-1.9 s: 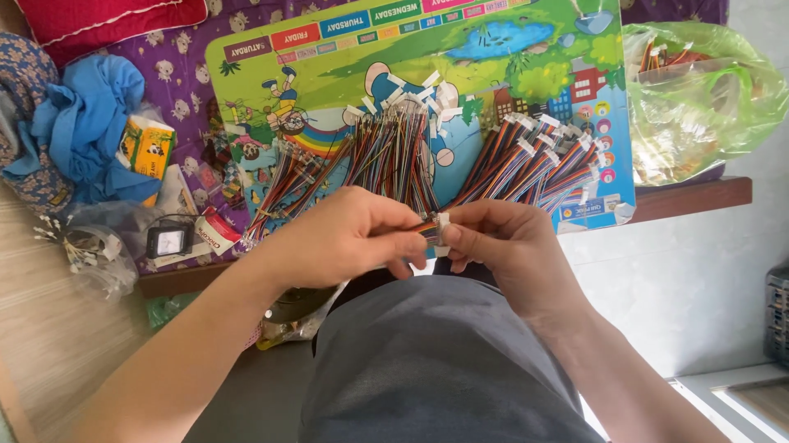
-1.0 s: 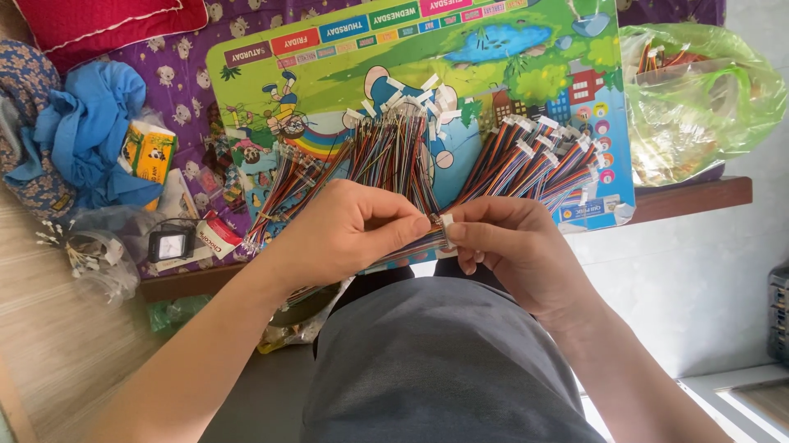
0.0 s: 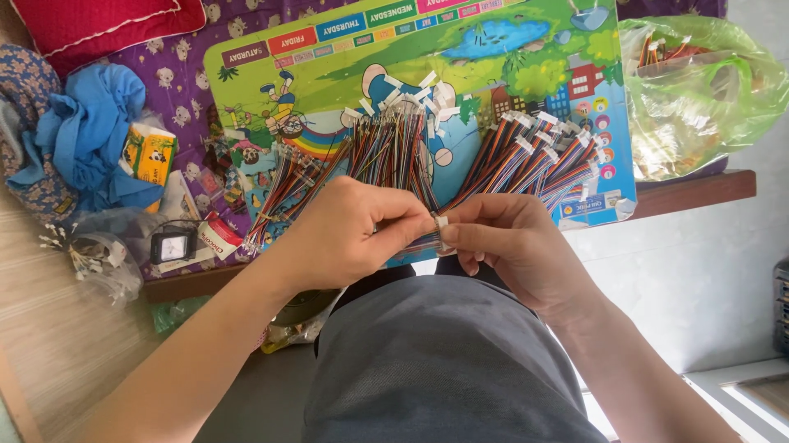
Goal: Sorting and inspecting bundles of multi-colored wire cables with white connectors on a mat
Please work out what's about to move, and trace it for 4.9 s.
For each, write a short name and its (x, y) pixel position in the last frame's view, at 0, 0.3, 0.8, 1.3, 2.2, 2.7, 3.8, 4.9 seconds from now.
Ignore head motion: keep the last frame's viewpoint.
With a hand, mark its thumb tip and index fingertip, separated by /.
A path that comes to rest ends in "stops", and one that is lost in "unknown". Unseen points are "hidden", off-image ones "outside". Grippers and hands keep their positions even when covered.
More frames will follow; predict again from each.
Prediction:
multi-colored wire cable with white connector: (407, 249) (403, 245) (402, 254) (421, 243) (446, 272) (477, 243) (476, 261) (457, 250)
left hand: (423, 221)/(417, 248) (421, 211)/(416, 236) (424, 228)/(418, 239) (421, 218)/(416, 220) (462, 227)/(450, 248) (476, 230)/(454, 256) (463, 240)/(450, 265) (447, 251)/(455, 272)
right hand: (445, 239)/(440, 231) (442, 239)/(437, 231) (442, 248)/(437, 242) (458, 233)/(448, 230) (489, 238)/(478, 235) (493, 235)/(482, 235) (491, 252)/(483, 248) (465, 252)/(465, 244)

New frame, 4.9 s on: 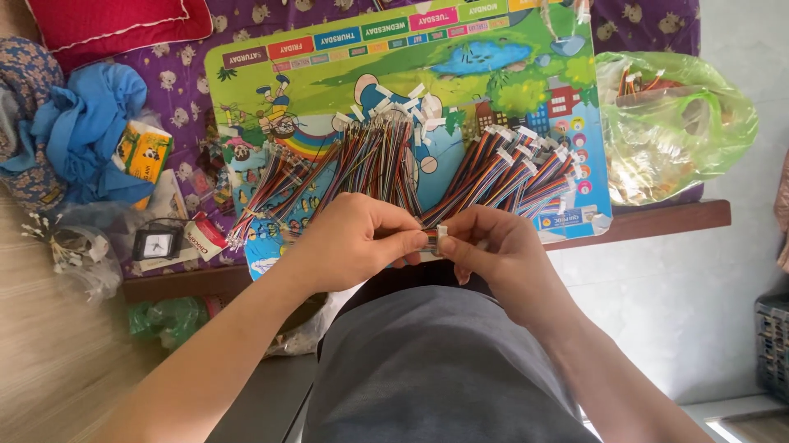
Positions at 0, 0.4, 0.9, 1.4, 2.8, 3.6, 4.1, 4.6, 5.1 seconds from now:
multi-colored wire cable with white connector: (429, 239) (442, 240) (424, 223) (423, 227) hidden hidden hidden hidden hidden
multi-colored wire cable: hidden hidden hidden hidden (404, 164) (418, 250) (420, 256) stops
left hand: (418, 237)/(425, 257) (435, 239)/(442, 256) (437, 230)/(436, 245) (441, 232)/(437, 252) (425, 210)/(429, 202) (456, 218)/(462, 224) (466, 235)/(466, 244) (462, 229)/(459, 243) (459, 232)/(462, 239)
right hand: (438, 243)/(439, 237) (445, 243)/(447, 237) (450, 230)/(448, 226) (444, 232)/(443, 228) (415, 240)/(410, 243) (451, 165)/(432, 189) (443, 197)/(439, 215) (463, 176)/(466, 221) (462, 181)/(470, 223)

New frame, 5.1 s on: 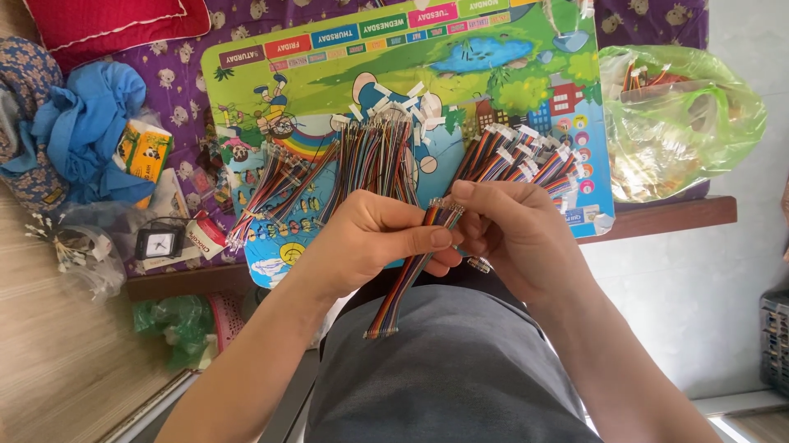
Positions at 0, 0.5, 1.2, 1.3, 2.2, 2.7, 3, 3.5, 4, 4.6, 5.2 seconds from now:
multi-colored wire cable: (412, 268) (413, 275) (400, 279) (397, 279) (387, 289) (383, 271) (416, 244) (421, 264) (419, 266) (375, 281) (415, 259)
small white plastic connector: hidden hidden hidden hidden hidden (470, 236) (449, 243) (445, 257) (447, 260) (450, 254) (449, 252)
left hand: (454, 240)/(457, 247) (451, 246)/(464, 250) (453, 235)/(461, 242) (447, 237)/(456, 245) (447, 243)/(458, 250) (435, 232)/(441, 250) (431, 260)/(437, 271) (433, 275)/(441, 279) (432, 283)/(430, 292) (433, 281)/(429, 287) (432, 273)/(429, 283)
right hand: (457, 187)/(466, 230) (447, 199)/(416, 214) (469, 187)/(438, 217) (473, 190)/(466, 245) (445, 207)/(422, 215) (472, 247)/(443, 189) (460, 239)/(448, 221) (445, 261)/(440, 207) (456, 272)/(443, 255) (456, 266)/(444, 248) (455, 264)/(442, 247)

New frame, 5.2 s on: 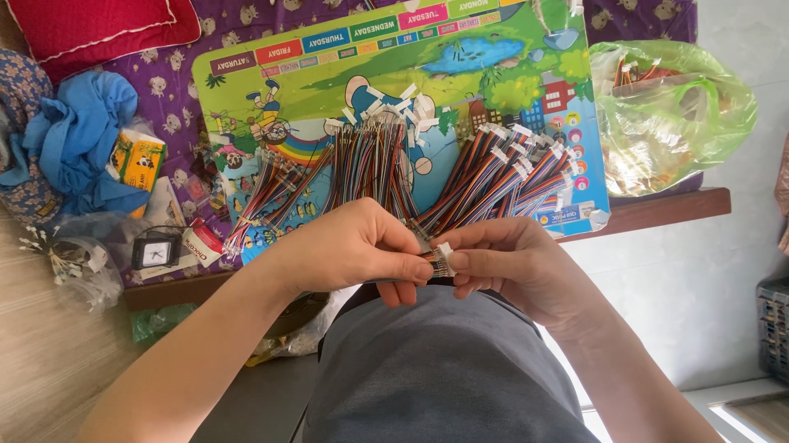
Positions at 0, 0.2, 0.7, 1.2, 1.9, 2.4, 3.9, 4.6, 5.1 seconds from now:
multi-colored wire cable: (413, 263) (413, 264) (374, 281) (413, 263) (373, 281) (410, 268) (375, 278) (374, 281) (419, 255)
right hand: (453, 267)/(439, 250) (455, 269)/(442, 251) (454, 274)/(440, 257) (454, 268)/(438, 256) (447, 266)/(436, 249) (450, 268)/(438, 253) (450, 269)/(443, 253) (447, 271)/(440, 254) (438, 261)/(435, 249)

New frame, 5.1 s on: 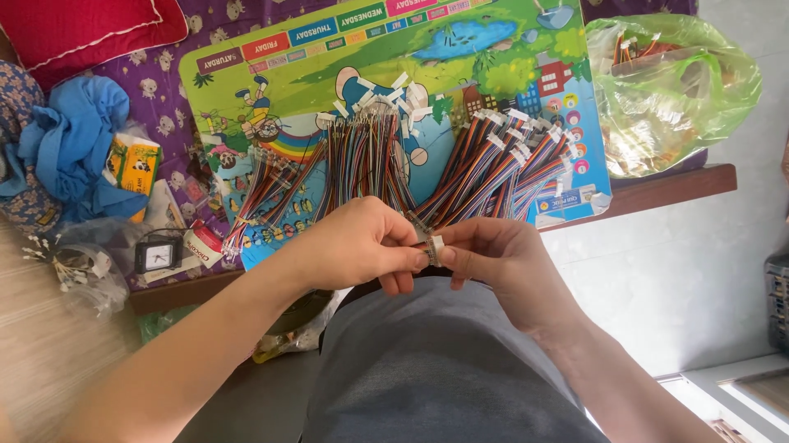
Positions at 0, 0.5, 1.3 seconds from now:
multi-colored wire cable: (414, 249) (415, 246) (390, 259)
left hand: (419, 263)/(420, 277) (423, 259)/(424, 276) (428, 230)/(419, 258)

